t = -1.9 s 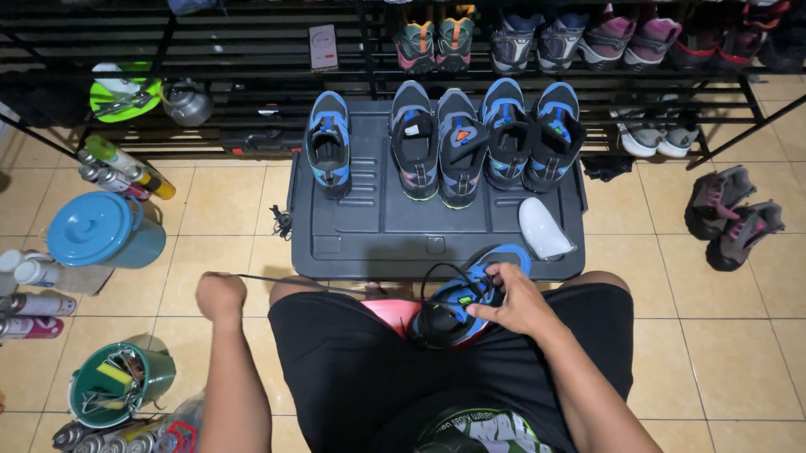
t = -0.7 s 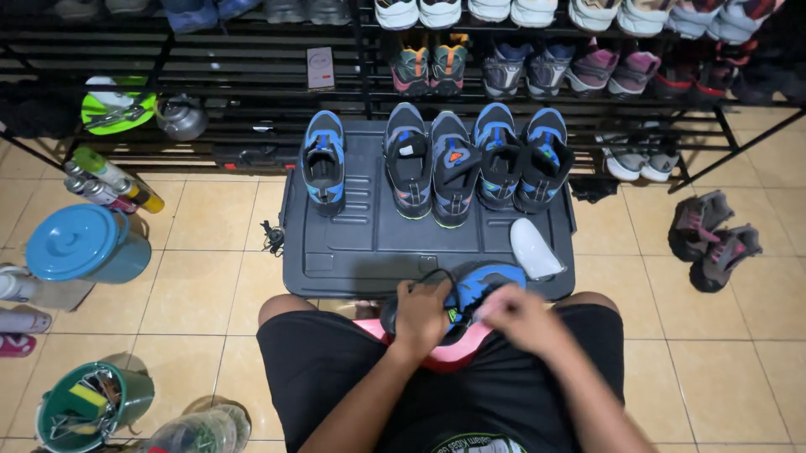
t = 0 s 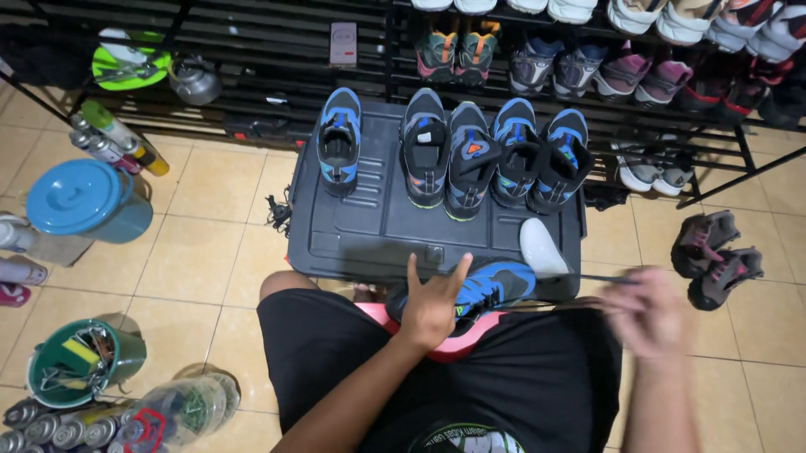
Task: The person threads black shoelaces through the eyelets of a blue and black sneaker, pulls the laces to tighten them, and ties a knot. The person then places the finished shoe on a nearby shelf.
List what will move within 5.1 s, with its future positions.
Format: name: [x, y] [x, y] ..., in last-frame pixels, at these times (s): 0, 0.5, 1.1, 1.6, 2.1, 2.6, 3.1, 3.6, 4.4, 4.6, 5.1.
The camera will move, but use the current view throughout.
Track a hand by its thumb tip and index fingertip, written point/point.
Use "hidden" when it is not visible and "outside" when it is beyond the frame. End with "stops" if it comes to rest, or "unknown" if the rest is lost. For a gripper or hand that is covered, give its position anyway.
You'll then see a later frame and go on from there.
blue and black sneaker: [469, 292] [465, 287] [463, 289] [464, 287] [464, 292] [465, 284] [455, 278] [455, 276] [458, 287] stops
black shoelace: [504, 299] [530, 311] [474, 299] [469, 294] [469, 291] [472, 284] [463, 271] stops
left hand: [445, 299]/[468, 257] [455, 302]/[466, 281] [456, 302]/[465, 287] [458, 302]/[466, 286] [454, 301]/[464, 282] [455, 294]/[464, 276] [426, 280]/[436, 266] [426, 280]/[433, 264] [445, 286]/[447, 266] [449, 281]/[452, 267] [446, 279]/[450, 272]
right hand: [636, 283]/[639, 290] outside [478, 300]/[477, 293] [478, 301]/[476, 299] [476, 293]/[473, 292] [462, 297]/[468, 299] [508, 308]/[504, 316] [755, 353]/[753, 362] [470, 292]/[471, 293] [471, 295]/[474, 301] [483, 282]/[488, 299]

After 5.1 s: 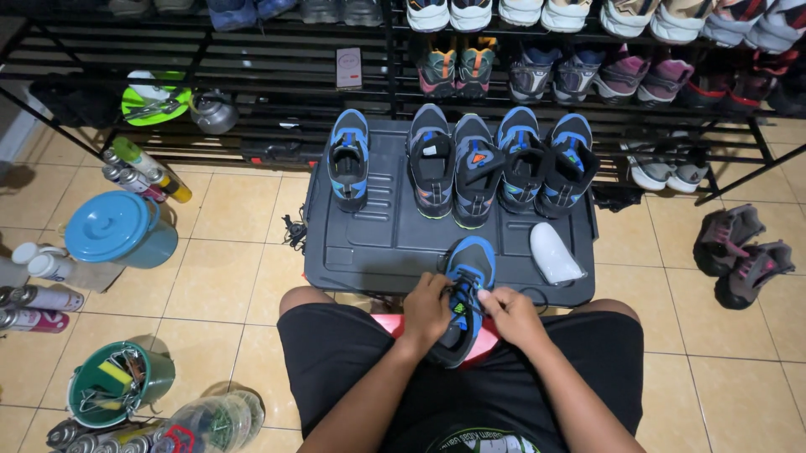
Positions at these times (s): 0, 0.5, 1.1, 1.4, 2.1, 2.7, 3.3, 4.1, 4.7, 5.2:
blue and black sneaker: [462, 299] [464, 303] [462, 305] [462, 305] [460, 306] [453, 315] [447, 304] [440, 306] [444, 299] [442, 306]
black shoelace: [465, 287] [463, 289] [462, 290] [461, 290] [457, 292] [456, 296] [444, 286] [436, 293] [441, 284] [450, 285]
left hand: [447, 295]/[450, 287] [451, 299]/[455, 292] [450, 299]/[453, 294] [448, 299]/[451, 292] [457, 301]/[455, 292] [454, 286]/[453, 289] [437, 286]/[437, 288] [437, 307]/[433, 308] [428, 296]/[433, 279] [442, 274]/[440, 283]
right hand: [483, 296]/[490, 312] [471, 297]/[471, 294] [462, 304]/[471, 304] [463, 299]/[463, 288] [460, 293]/[460, 295] [460, 294]/[463, 289] [446, 297]/[451, 301] [440, 316]/[444, 317] [486, 286]/[484, 291] [493, 289]/[493, 295]

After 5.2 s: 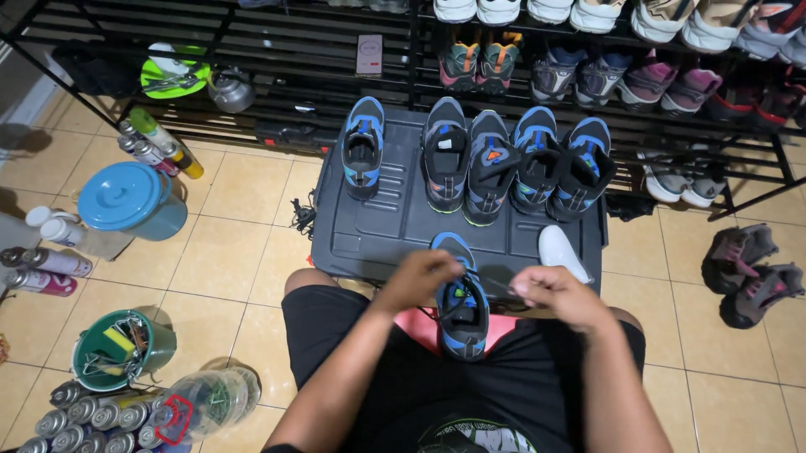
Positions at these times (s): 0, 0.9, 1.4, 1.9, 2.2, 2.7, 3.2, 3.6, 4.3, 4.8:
black shoelace: [469, 279] [468, 284] [482, 288] [484, 290] [483, 289] [484, 290] [486, 295] [487, 289] [490, 291] [467, 280]
left hand: [463, 267]/[459, 276] [468, 277]/[468, 280] [483, 284]/[479, 284] [483, 286]/[480, 290] [481, 288]/[481, 293] [481, 288]/[482, 295] [486, 291]/[485, 296] [492, 299]/[486, 261] [473, 300]/[444, 258] [464, 275]/[465, 253]
right hand: [512, 287]/[511, 292] [476, 301]/[485, 294] [490, 298]/[489, 290] [488, 300]/[488, 291] [490, 300]/[490, 290] [489, 304]/[489, 293] [485, 310]/[485, 294] [498, 286]/[492, 284] [721, 286]/[716, 289] [467, 298]/[460, 284]

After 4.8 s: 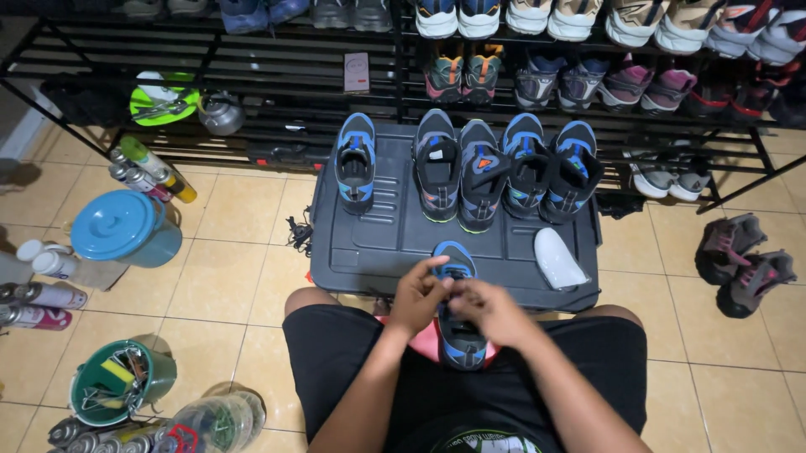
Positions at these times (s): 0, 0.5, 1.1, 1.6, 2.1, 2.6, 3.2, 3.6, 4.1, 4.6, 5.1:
blue and black sneaker: [458, 307] [458, 304] [455, 303] [456, 304] [456, 304] [454, 304] [452, 303] [438, 304] [469, 301] [472, 307] [473, 309]
black shoelace: [452, 287] [460, 285] [447, 286] [451, 287] [451, 285] [449, 284] [447, 285] [439, 290] [481, 302] [482, 310] [482, 309]
left hand: [449, 281]/[449, 260] [454, 309]/[442, 300] [436, 301]/[437, 296] [440, 300]/[440, 297] [446, 295]/[445, 293] [299, 275]/[301, 269] [268, 280]/[258, 283] [388, 229]/[408, 230] [446, 275]/[448, 250] stops
right hand: [453, 305]/[446, 291] [748, 254]/[746, 243] [456, 294]/[450, 292] [461, 301]/[460, 299] [452, 303]/[450, 302] [469, 294]/[472, 279] [464, 322]/[462, 305] [468, 313]/[454, 311] [527, 312]/[522, 320] [517, 334]/[530, 348] [521, 318]/[513, 320]

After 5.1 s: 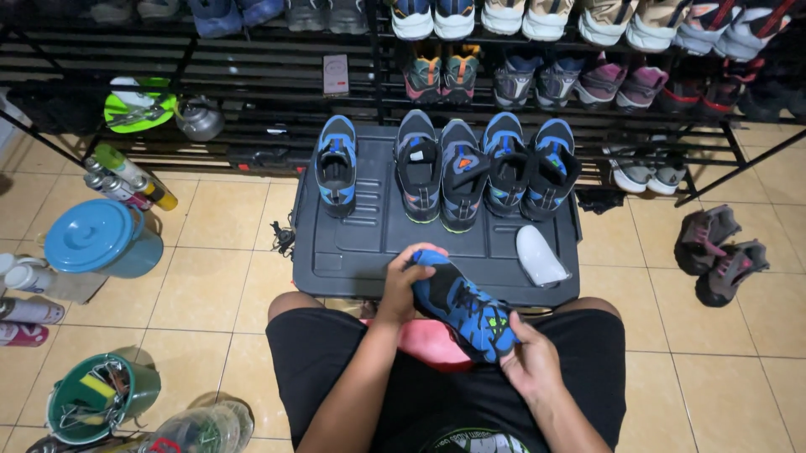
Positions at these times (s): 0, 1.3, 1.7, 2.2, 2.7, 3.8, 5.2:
blue and black sneaker: [463, 306] [433, 302] [434, 301] [434, 301] [437, 301] [439, 308] [439, 308]
black shoelace: [472, 306] [430, 278] [431, 278] [433, 281] [442, 282] [445, 252] [443, 260]
left hand: [432, 272]/[437, 252] [426, 304]/[416, 286] [410, 297]/[407, 300] [400, 290]/[404, 299] [441, 299]/[443, 280] [453, 258]/[449, 263] [444, 251]/[438, 243]
right hand: [511, 313]/[503, 315] [472, 294]/[479, 273] [466, 308]/[462, 304] [469, 309]/[471, 315] [468, 306]/[474, 313] [453, 242]/[456, 225] [451, 272]/[452, 263]

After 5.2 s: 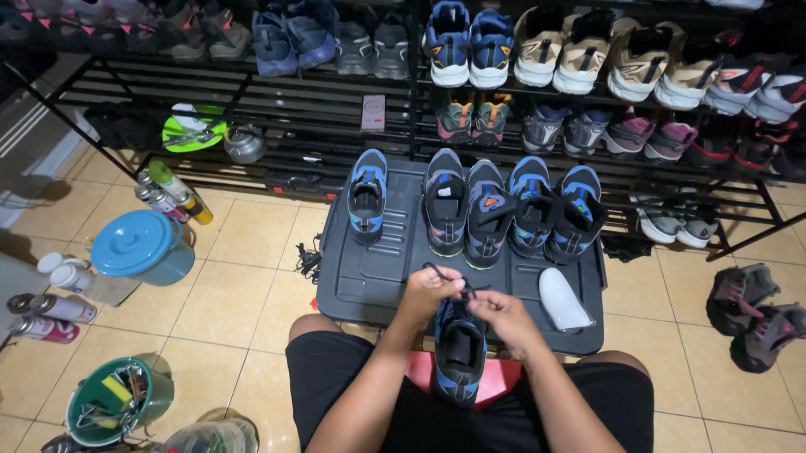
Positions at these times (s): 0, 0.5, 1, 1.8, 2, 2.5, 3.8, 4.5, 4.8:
black shoelace: [461, 292] [460, 299] [455, 311] [452, 312] [452, 311] [454, 311] [493, 359] [463, 318] [460, 320]
left hand: [463, 283]/[458, 275] [467, 288]/[467, 300] [402, 296]/[402, 307] [430, 319]/[438, 315] [430, 323]/[433, 322] [437, 315]/[433, 297] [456, 312]/[469, 314] [462, 314]/[467, 312] [463, 324]/[466, 323]
right hand: [469, 304]/[470, 296] [468, 313]/[468, 277] [584, 300]/[570, 304] [478, 331]/[474, 327] [484, 329]/[481, 328] [488, 333]/[486, 333] [544, 407]/[541, 406] [465, 333]/[477, 325] [469, 337]/[474, 320]

